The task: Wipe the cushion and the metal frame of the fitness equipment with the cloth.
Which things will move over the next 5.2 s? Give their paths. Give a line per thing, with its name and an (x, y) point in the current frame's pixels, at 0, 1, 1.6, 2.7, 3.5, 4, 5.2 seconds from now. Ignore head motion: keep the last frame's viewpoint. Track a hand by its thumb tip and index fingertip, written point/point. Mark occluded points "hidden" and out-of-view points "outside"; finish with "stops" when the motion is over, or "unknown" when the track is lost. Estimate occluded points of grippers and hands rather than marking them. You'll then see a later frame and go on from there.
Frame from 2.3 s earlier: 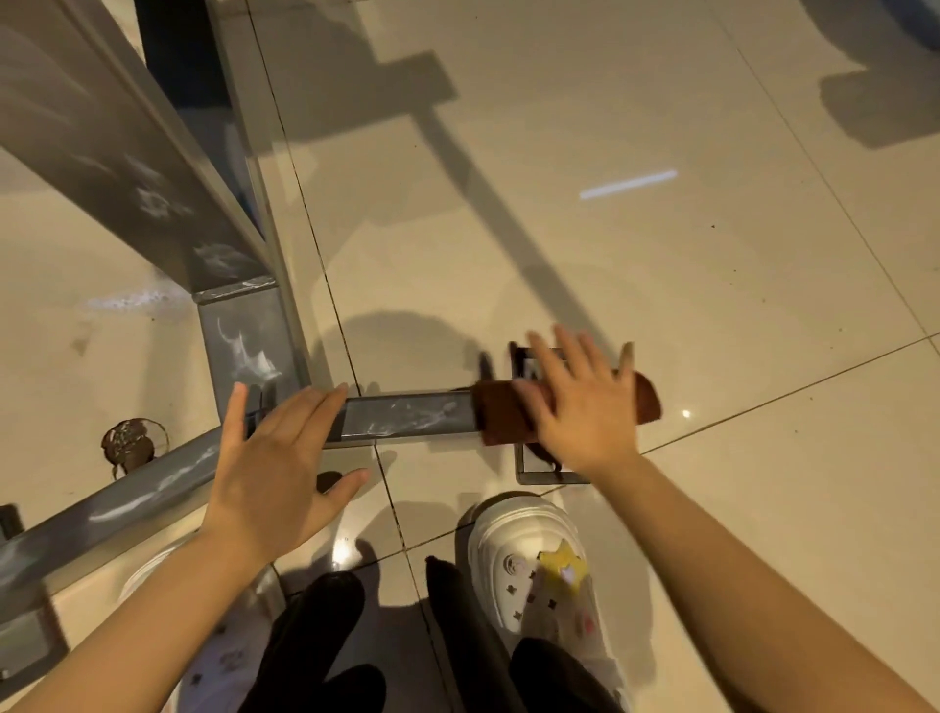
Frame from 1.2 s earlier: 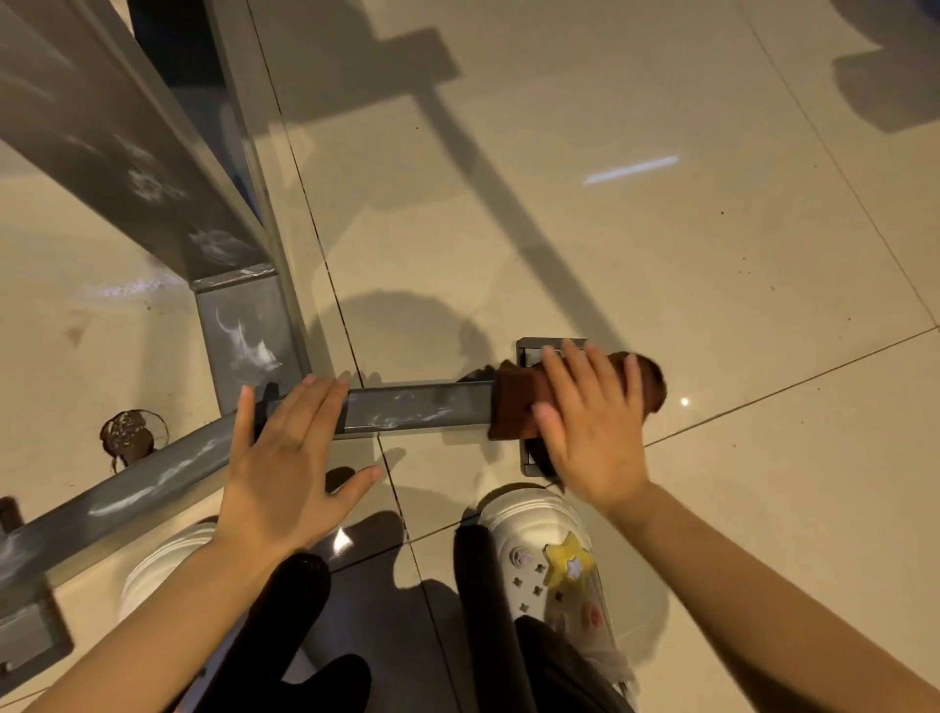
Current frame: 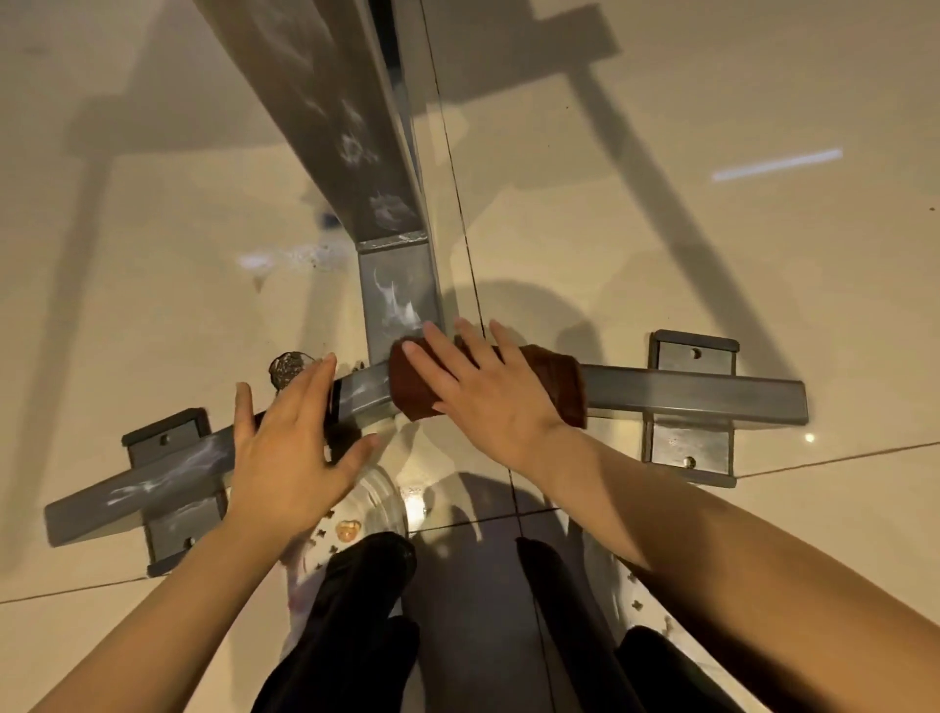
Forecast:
reddish-brown cloth: (488, 382) (463, 382) (714, 403) (596, 392) (693, 385) (560, 378) (741, 396)
left hand: (378, 430)/(330, 357) (395, 441)/(337, 378) (404, 434)/(337, 368) (397, 435)/(335, 376) (447, 408)/(437, 368) (441, 371)/(432, 359) (435, 375)/(428, 358)
right hand: (436, 400)/(411, 335) (435, 399)/(370, 350) (646, 405)/(649, 351) (525, 413)/(540, 342) (627, 386)/(627, 348) (471, 369)/(482, 356) (680, 412)/(690, 353)

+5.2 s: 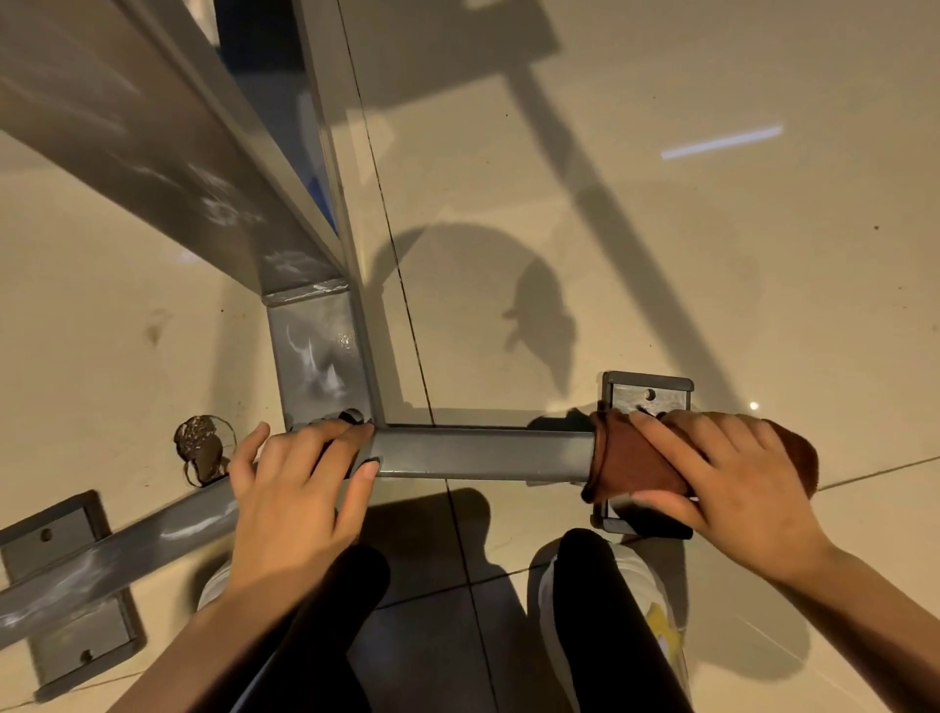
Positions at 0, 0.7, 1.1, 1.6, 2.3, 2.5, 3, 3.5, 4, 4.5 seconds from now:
reddish-brown cloth: (698, 459) (506, 448) (358, 458) (226, 496) (166, 539) (274, 475) (121, 565) (293, 473) outside (200, 512)
left hand: (364, 458)/(358, 429) (211, 540)/(199, 490) (153, 596)/(148, 540) (289, 508)/(301, 446) (252, 525)/(243, 450) (342, 483)/(341, 404) (203, 533)/(209, 485) (355, 476)/(370, 411) (50, 625)/(17, 559) (256, 513)/(265, 456)
right hand: (636, 477)/(645, 405) (488, 475)/(436, 415) (362, 487)/(278, 444) (355, 438)/(343, 387) (363, 470)/(358, 381) (390, 472)/(368, 382) (406, 497)/(356, 400) (446, 508)/(411, 392) (376, 523)/(288, 440) (243, 520)/(184, 423)

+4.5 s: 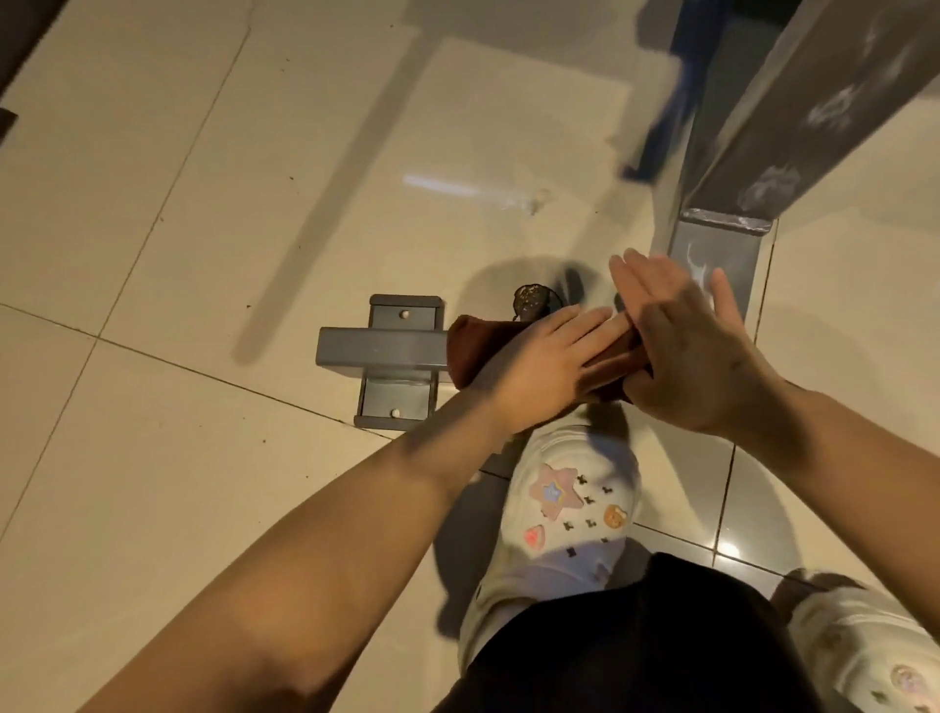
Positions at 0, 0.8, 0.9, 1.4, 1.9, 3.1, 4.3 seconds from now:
reddish-brown cloth: (540, 353) (532, 356) (559, 361) (469, 354) (572, 360) (530, 355) (718, 365)
left hand: (588, 376)/(614, 337) (597, 381)/(613, 317) (608, 386)/(633, 342) (528, 373)/(515, 319) (637, 345)/(607, 316) (552, 378)/(536, 321) (593, 358)/(577, 321)
right hand: (610, 371)/(610, 273) (619, 371)/(645, 300) (634, 353)/(660, 282) (645, 390)/(673, 320) (656, 376)/(687, 308) (663, 372)/(681, 310) (660, 386)/(643, 339)

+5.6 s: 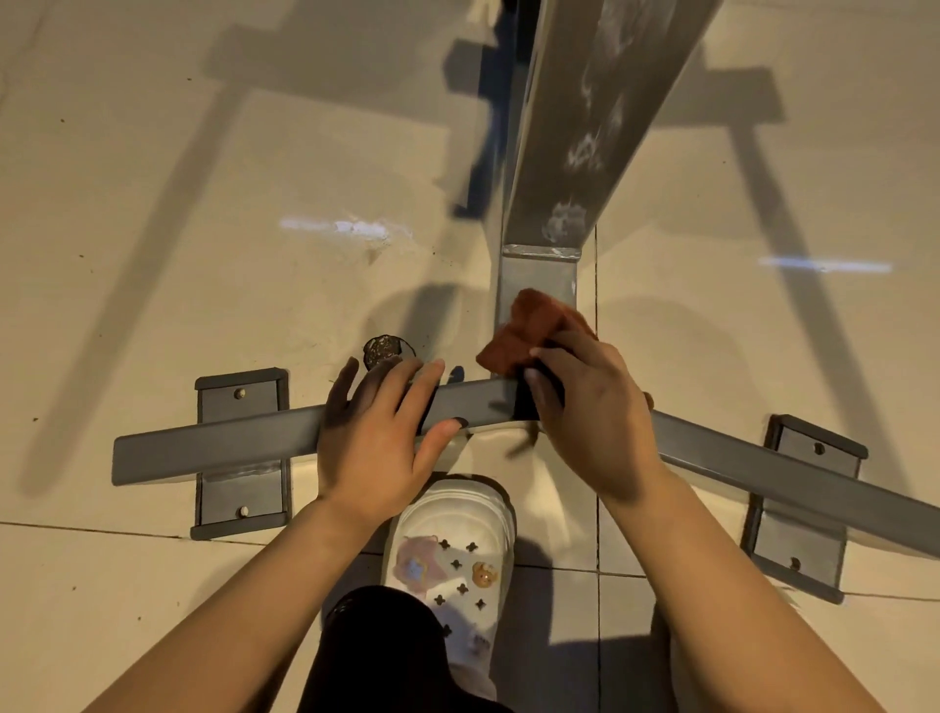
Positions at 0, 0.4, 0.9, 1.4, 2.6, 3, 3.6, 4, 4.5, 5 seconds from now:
reddish-brown cloth: (543, 338) (522, 291) (544, 317) (522, 290) (525, 338) (531, 354) (385, 404) (577, 382) (683, 432) (629, 410)
left hand: (451, 403)/(431, 369) (446, 399)/(425, 370) (446, 400)/(431, 354) (443, 399)/(429, 353) (448, 401)/(426, 351) (356, 430)/(332, 391) (248, 455)/(239, 409) (403, 440)/(403, 398) (408, 472)/(405, 428) (466, 462)/(468, 431)
right hand: (532, 360)/(533, 358) (515, 304)/(513, 279) (547, 352)/(539, 325) (519, 302)/(507, 280) (519, 364)/(487, 343) (556, 379)/(539, 356) (351, 420)/(310, 379) (606, 445)/(580, 391) (633, 455)/(620, 424) (601, 445)/(583, 403)

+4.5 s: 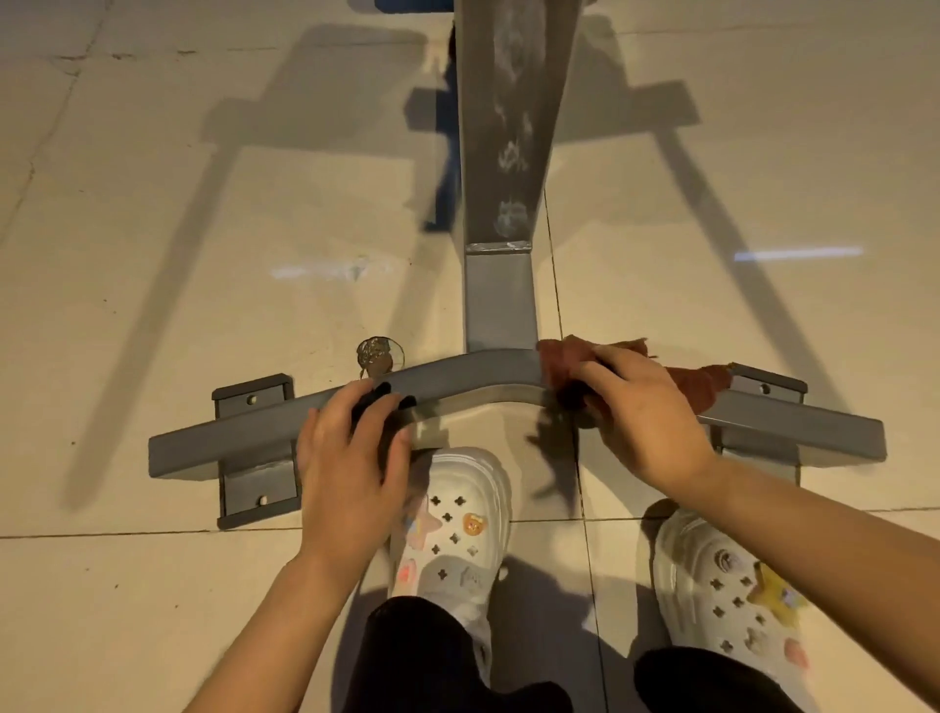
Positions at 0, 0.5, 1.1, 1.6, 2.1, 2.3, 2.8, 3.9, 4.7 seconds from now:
reddish-brown cloth: (629, 376) (583, 365) (591, 208) (584, 262) (541, 228) (530, 237) (560, 110) hidden hidden
left hand: (398, 431)/(393, 398) (444, 412)/(446, 393) (597, 276)/(615, 221) (594, 199)/(623, 166) (516, 183)/(543, 165) (542, 171)/(546, 154) (528, 33)/(507, 21) unknown
right hand: (592, 403)/(577, 378) (564, 399)/(544, 365) (611, 254)/(583, 243) (629, 221)/(631, 197) (592, 208)/(601, 183) (593, 179)/(574, 187) (655, 56)/(651, 53) unknown

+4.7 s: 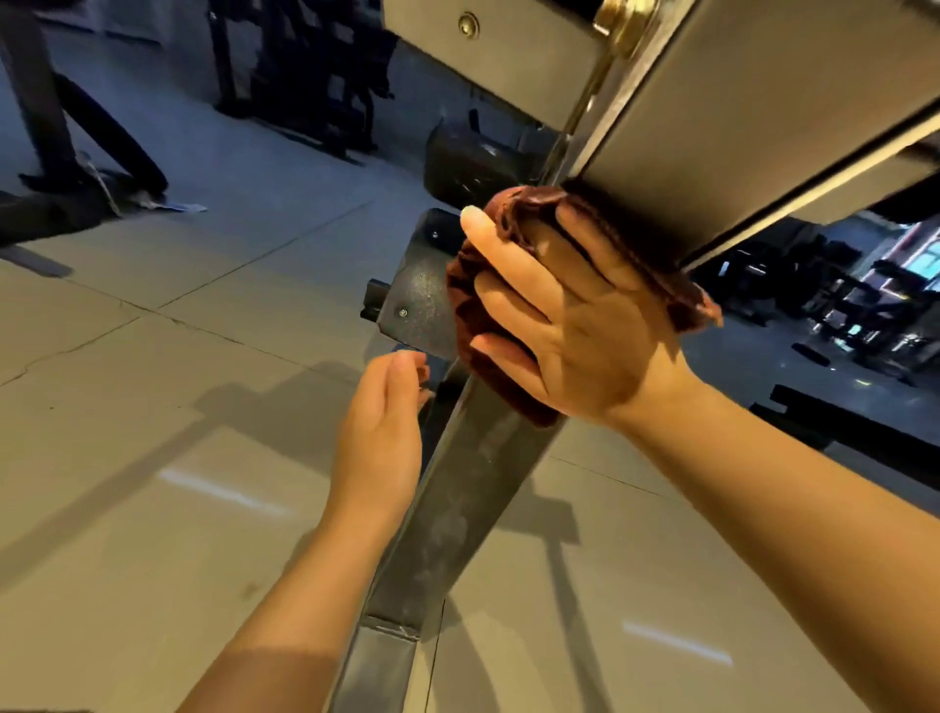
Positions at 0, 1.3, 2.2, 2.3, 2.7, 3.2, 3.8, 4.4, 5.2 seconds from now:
reddish-brown cloth: (558, 297) (454, 514) (450, 569) (485, 517) (443, 558) (462, 502) (432, 609) (414, 611) (405, 620)
left hand: (406, 346)/(434, 359) (336, 439)/(378, 442) (389, 459)/(428, 462) (372, 446)/(432, 469) (379, 441)/(445, 477) (396, 443)/(451, 489) (392, 467)/(436, 471) (393, 473)/(434, 472) (383, 481)/(428, 478)
right hand: (491, 313)/(489, 249) (441, 533)/(395, 498) (464, 583)/(407, 555) (503, 537)/(456, 492) (472, 577)/(425, 546) (456, 521)/(428, 487) (456, 627)/(406, 604) (440, 649)/(392, 624) (427, 647)/(388, 621)

